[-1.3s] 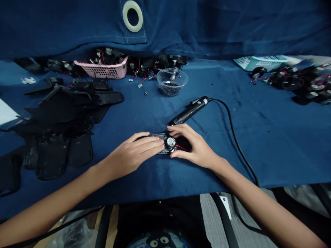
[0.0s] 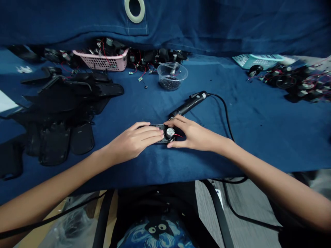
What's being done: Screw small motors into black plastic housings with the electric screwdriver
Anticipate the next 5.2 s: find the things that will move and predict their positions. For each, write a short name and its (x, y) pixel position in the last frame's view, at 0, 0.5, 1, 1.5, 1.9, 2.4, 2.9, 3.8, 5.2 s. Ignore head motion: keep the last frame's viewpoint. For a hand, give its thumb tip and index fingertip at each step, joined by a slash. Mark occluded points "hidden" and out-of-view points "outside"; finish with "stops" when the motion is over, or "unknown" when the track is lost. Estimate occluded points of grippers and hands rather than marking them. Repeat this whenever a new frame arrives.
left hand: (151, 141)/(165, 138) (151, 141)/(164, 137) (151, 141)/(165, 137) (153, 141)/(163, 138) (155, 143)/(164, 137) (157, 144)/(165, 139) (157, 144)/(165, 139) stops

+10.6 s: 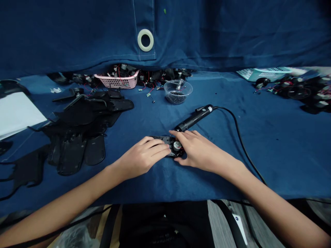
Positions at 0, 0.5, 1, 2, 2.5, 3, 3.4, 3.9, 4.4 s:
black electric screwdriver: (194, 118) (194, 118) (197, 116) (203, 111) (210, 110) (210, 108) (213, 109) stops
black oval plastic housing: (167, 146) (165, 149) (148, 172) (160, 136) (163, 138) stops
small round motor with red wires: (177, 146) (177, 147) (157, 153) (148, 137) (150, 138) stops
left hand: (159, 155)/(170, 151) (170, 143)/(185, 144) (160, 158)/(163, 153) (154, 148)/(154, 130) (170, 87)/(171, 86) (174, 96)/(175, 97) unknown
right hand: (178, 155)/(169, 132) (195, 121)/(196, 125) unknown

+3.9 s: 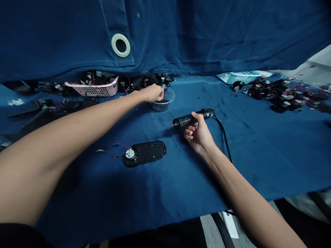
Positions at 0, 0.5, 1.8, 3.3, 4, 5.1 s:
black electric screwdriver: (193, 118) (192, 121) (181, 127) stops
tiny black screw: hidden (156, 117) (148, 137) (148, 139) (146, 141) (150, 143)
left hand: (160, 99)/(162, 100) (154, 117)/(157, 117) (145, 140)/(147, 138) (146, 143)/(148, 141) (147, 145)/(145, 136) (145, 145)/(147, 146)
right hand: (192, 112)/(195, 123) (193, 113)/(197, 126) (181, 120)/(178, 130) (179, 121)/(177, 132) (179, 122)/(179, 132) (181, 122)/(181, 133)

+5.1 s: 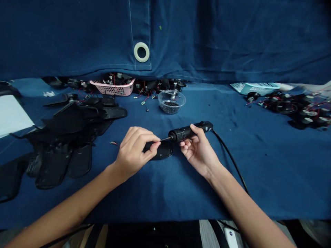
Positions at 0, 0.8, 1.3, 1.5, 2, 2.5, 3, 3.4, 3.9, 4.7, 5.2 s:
black electric screwdriver: (190, 131) (217, 116) (208, 119) (205, 120) (204, 118) (153, 110) (162, 123) (159, 123) (160, 127) (166, 125) (163, 126)
black oval plastic housing: (154, 150) (167, 153) stops
left hand: (156, 142)/(158, 141) (160, 166)/(163, 144) (162, 168)/(164, 145) (162, 168)/(164, 145) (162, 168)/(164, 145) (162, 167)/(163, 144) (163, 168)/(161, 148) stops
right hand: (190, 125)/(189, 136) (201, 118)/(198, 121) (185, 128)/(187, 129) (183, 130)/(184, 132) (178, 130)/(181, 132) (142, 130)/(150, 118) (144, 126)/(156, 126) (146, 122)/(151, 126) (148, 130)/(153, 127) (155, 123)/(156, 127) (151, 125)/(155, 128)

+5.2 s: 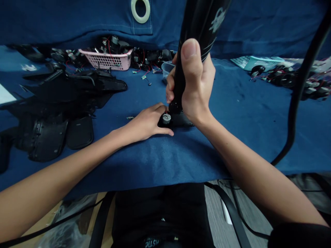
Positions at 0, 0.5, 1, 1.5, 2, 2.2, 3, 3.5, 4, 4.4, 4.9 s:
black electric screwdriver: (197, 44) (195, 43) (195, 43) (197, 44) (205, 36) (201, 31) (212, 26) (206, 91) (205, 87) stops
black oval plastic housing: (178, 120) (178, 120) (178, 120) (178, 120) (180, 120) (181, 119) (182, 120) (177, 120) (170, 99) stops
small round motor with red wires: (167, 118) (166, 119) (166, 119) (167, 119) (167, 118) (167, 118) (168, 118) (164, 118) (151, 97) stops
left hand: (174, 134)/(170, 115) (175, 135)/(170, 115) (175, 134)/(170, 115) (175, 134)/(170, 115) (176, 134)/(172, 116) (176, 133)/(172, 115) (175, 133)/(174, 115) (168, 131)/(172, 111) (157, 100)/(157, 91) (161, 108)/(160, 92) (159, 108)/(158, 91)
right hand: (183, 38)/(178, 63) (180, 41)/(182, 62) (178, 37)/(181, 62) (183, 33)/(179, 65) (191, 40)/(179, 62) (171, 67)/(175, 75) (172, 102)/(178, 108) (198, 87)/(194, 99) (183, 115)/(180, 96) (184, 104)/(183, 105) (183, 107)/(183, 107)

